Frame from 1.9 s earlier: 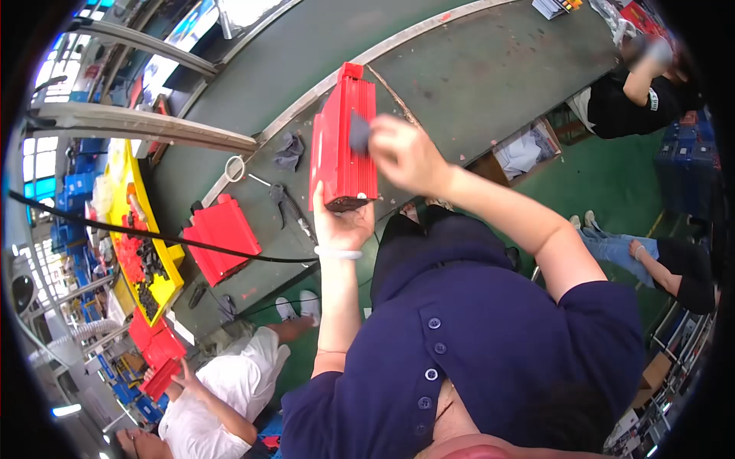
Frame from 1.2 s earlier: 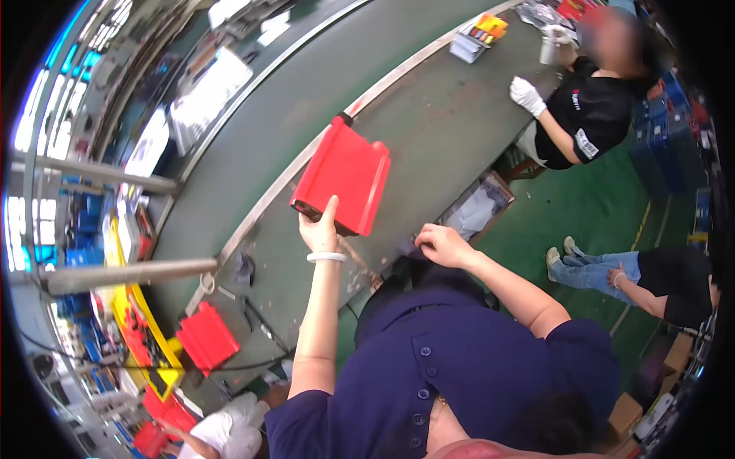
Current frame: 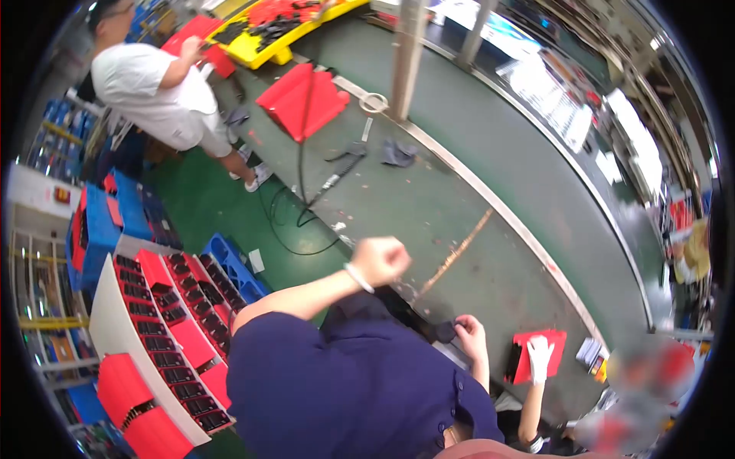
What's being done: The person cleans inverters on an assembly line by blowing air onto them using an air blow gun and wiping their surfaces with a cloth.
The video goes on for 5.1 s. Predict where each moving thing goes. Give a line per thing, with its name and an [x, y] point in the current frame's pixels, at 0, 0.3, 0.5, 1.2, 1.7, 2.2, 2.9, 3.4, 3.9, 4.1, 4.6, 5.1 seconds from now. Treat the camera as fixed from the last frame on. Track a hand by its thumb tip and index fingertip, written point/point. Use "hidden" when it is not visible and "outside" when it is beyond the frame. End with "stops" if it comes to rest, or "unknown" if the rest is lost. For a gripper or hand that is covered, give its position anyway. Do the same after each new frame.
red inverter: [311, 106] [311, 106] [311, 104] [309, 107] [207, 203] [196, 262] [208, 267] [228, 269] stops
dark gray wiping cloth: [444, 332] [418, 262] stops
black air blow gun: [350, 156] [350, 156] [350, 156] [345, 148] [252, 223] [259, 246] [266, 263] [283, 243] [288, 248] [287, 273] [290, 250] [310, 254]
left hand: [405, 257]/[401, 254] [285, 140]/[265, 131] [296, 120]/[272, 113] [301, 122]/[283, 115] [195, 225]/[187, 209] [197, 283]/[185, 269] [203, 289]/[192, 274] [212, 289]/[225, 287] stops
right hand: [456, 327]/[455, 321] [349, 241]/[352, 229] [276, 178]/[283, 175] [326, 166]/[330, 164] [272, 234]/[278, 231] [281, 258]/[289, 251] [291, 274]/[299, 271] [304, 258]/[308, 253] [310, 261]/[312, 255] [312, 280]/[312, 274] [313, 260]/[314, 258] [331, 277]/[331, 274]

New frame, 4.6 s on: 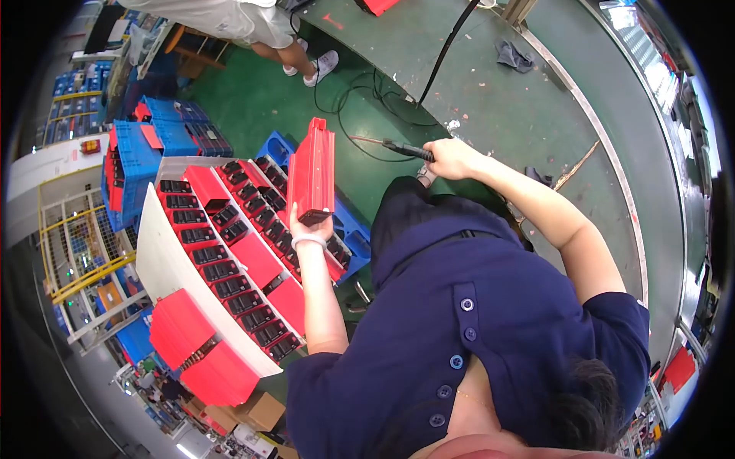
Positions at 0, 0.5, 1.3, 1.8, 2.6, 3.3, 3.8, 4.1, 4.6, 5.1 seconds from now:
red inverter: [312, 174] [316, 173] [432, 158] [472, 160] [504, 169] [501, 167] [500, 165] [508, 167] [498, 161] [498, 150]
dark gray wiping cloth: [537, 177] [537, 177] [537, 177] [537, 177] [537, 177] [537, 177] [537, 177] [545, 175] [534, 135] [524, 136]
black air blow gun: [410, 150] [444, 159] [554, 114] stops
left hand: [291, 202]/[307, 198] [295, 201]/[312, 197] [386, 175]/[413, 178] [430, 172]/[448, 177] [469, 168]/[480, 178] [470, 162]/[480, 176] [468, 161]/[479, 174] [473, 164]/[487, 174] [464, 160]/[473, 173] [463, 150]/[485, 172]
right hand: [434, 164]/[430, 160] [462, 188]/[457, 182] [492, 160]/[492, 154] [508, 196]/[504, 184] [550, 177]/[557, 166] [536, 178]/[552, 160] [535, 177]/[550, 157] [560, 168]/[567, 154] [541, 149]/[543, 142] [527, 154]/[522, 138]

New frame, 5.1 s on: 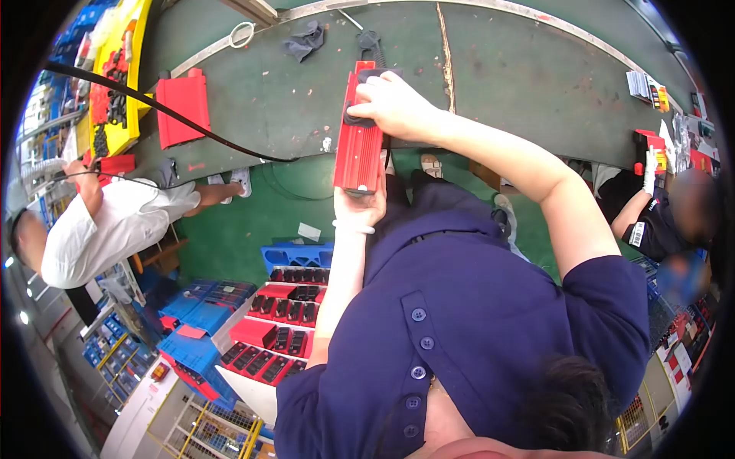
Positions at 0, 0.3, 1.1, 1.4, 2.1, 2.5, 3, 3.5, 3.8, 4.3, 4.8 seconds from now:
red inverter: [361, 132] [362, 123] [361, 121] [370, 119] [372, 117] [367, 130] [367, 129] [363, 128] [366, 125] [367, 122] [361, 122]
dark gray wiping cloth: [363, 98] [370, 141] [353, 160] [307, 176] [355, 193] [355, 75] [347, 99] [350, 65] [348, 136] [343, 171] [377, 98]
right hand: [370, 117]/[352, 113] [355, 209]/[349, 198] [362, 208]/[355, 202] [346, 171]/[330, 171] [317, 187]/[317, 176] [365, 75]/[372, 64] [375, 107]/[366, 104] [369, 76]/[363, 66] [376, 134]/[364, 132] [371, 161]/[356, 158] [398, 117]/[389, 113]

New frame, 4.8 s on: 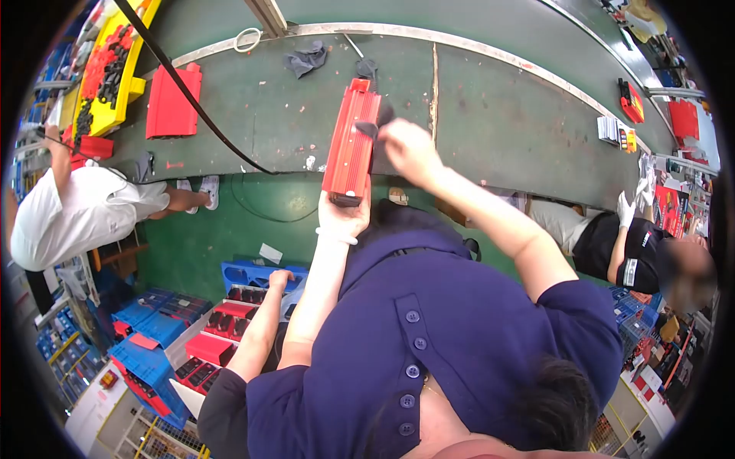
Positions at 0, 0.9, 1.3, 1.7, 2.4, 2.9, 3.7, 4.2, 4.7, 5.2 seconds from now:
red inverter: [351, 143] [349, 153] [351, 167] [363, 161] [367, 166] [365, 164] [355, 160] [353, 165] [353, 165] [368, 163]
dark gray wiping cloth: [377, 122] [416, 91] [355, 176] [379, 140] [382, 200] [380, 193] [390, 151] [382, 154] [399, 122] [438, 151]
left hand: [330, 178]/[351, 170] [357, 195]/[320, 187] [343, 206]/[316, 181] [354, 196]/[333, 170] [358, 198]/[338, 171] [360, 193]/[338, 166] [349, 194]/[328, 163] [346, 192]/[328, 166] [348, 193]/[328, 168] [361, 194]/[342, 168]
right hand: [389, 143]/[383, 138] [418, 86]/[410, 78] [379, 187]/[372, 181] [387, 151]/[382, 145] [398, 207]/[392, 201] [403, 199]/[392, 205] [393, 166]/[386, 155] [403, 174]/[385, 175] [417, 145]/[400, 143] [439, 139]/[435, 135]

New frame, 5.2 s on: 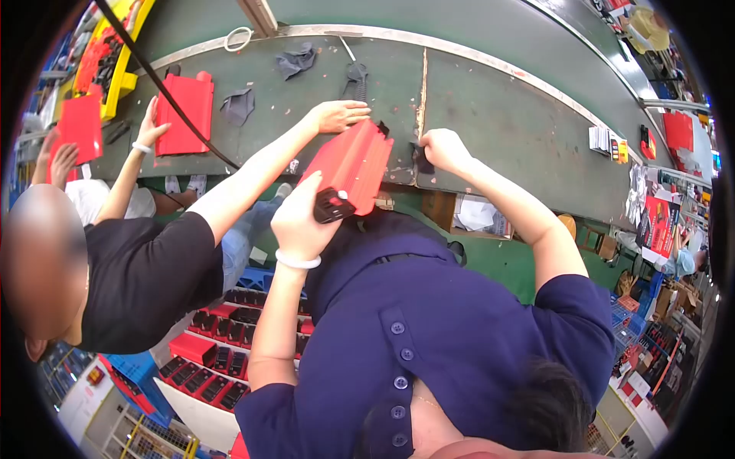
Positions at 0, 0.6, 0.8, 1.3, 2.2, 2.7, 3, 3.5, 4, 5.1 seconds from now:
red inverter: [348, 170] [331, 200] [348, 216] [363, 238] [389, 231] [369, 232] [373, 238] [362, 246] [353, 251] [336, 259]
dark gray wiping cloth: [423, 158] [401, 144] [391, 156] [402, 202] [406, 159] [370, 234] [418, 172] [375, 225] [423, 127] [357, 102]
left hand: [340, 201]/[322, 174] [332, 238]/[310, 214] [346, 256]/[324, 234] [367, 263]/[357, 238] [376, 263]/[357, 235] [360, 262]/[338, 238] [361, 272]/[340, 249] [357, 278]/[337, 253] [345, 288]/[319, 264] [344, 285]/[312, 273]
right hand: [424, 146]/[420, 141] [407, 144]/[404, 139] [386, 161]/[383, 154] [416, 216]/[399, 214] [391, 164]/[389, 157] [390, 253]/[385, 250] [418, 161]/[415, 149] [384, 247]/[381, 238] [403, 97]/[399, 92] [321, 56]/[303, 43]

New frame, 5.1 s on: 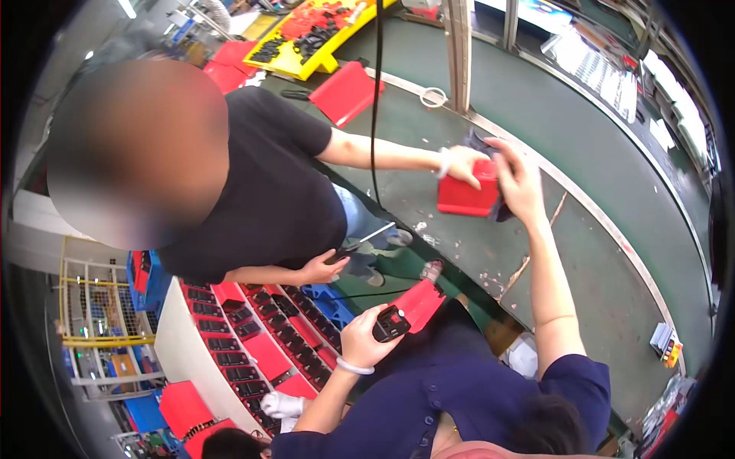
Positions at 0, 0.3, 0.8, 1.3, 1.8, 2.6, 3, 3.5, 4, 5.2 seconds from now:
red inverter: [411, 310] [406, 327] [389, 323] [358, 319] [358, 302] [356, 311] [354, 311] [352, 310] [350, 311] [336, 344]
red inverter: [469, 190] [469, 190] [469, 190] [469, 190] [469, 190] [416, 165] [412, 153] stops
dark gray wiping cloth: [502, 208] [411, 193] [464, 285] [404, 277] hidden hidden hidden hidden hidden [432, 283]
black air blow gun: [342, 251] [342, 251] [342, 251] [342, 251] [342, 251] [342, 251] [342, 251] [342, 251] [350, 153] [391, 266]
left hand: [402, 333]/[387, 307] [398, 348]/[382, 324] [381, 343]/[366, 320] [355, 338]/[339, 317] [351, 322]/[337, 299] [362, 333]/[334, 316] [360, 334]/[333, 321] [357, 332]/[332, 319] [356, 334]/[332, 323] [347, 359]/[323, 355]
right hand: [496, 159]/[490, 142] [362, 135]/[341, 100] [453, 252]/[447, 249] [377, 254]/[375, 251] [462, 233]/[467, 210] [416, 161]/[405, 138] [410, 148]/[392, 133] [410, 169]/[410, 167] [355, 138]/[379, 141] [413, 260]/[405, 245]

